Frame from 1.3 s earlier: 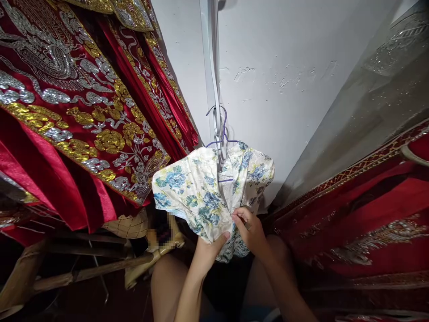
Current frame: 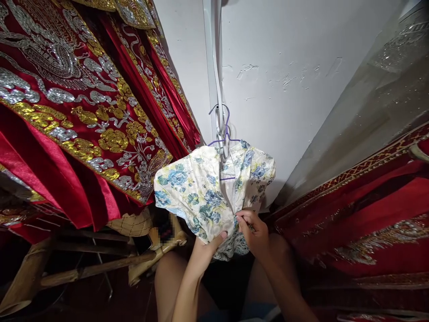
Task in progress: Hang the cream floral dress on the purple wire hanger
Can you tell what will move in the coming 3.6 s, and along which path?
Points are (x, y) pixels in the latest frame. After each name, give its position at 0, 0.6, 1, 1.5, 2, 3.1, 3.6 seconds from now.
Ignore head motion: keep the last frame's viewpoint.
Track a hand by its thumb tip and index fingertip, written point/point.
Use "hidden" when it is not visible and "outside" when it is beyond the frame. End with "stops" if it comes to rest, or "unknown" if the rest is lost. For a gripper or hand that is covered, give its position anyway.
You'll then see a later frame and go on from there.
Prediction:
cream floral dress: (215, 194) (217, 195) (226, 187) (223, 188) (218, 192) (219, 190) (218, 188)
left hand: (225, 231)/(218, 216) (186, 224)/(179, 220) (232, 219)/(233, 216) (234, 217)/(235, 220) (232, 223)/(232, 226) (232, 225)/(231, 229) (231, 224)/(230, 229)
right hand: (238, 218)/(235, 218) (237, 216)/(234, 218) (235, 219)/(231, 220) (234, 201)/(232, 203) (232, 161)/(231, 163) (229, 182)/(229, 179) (232, 177)/(231, 180)

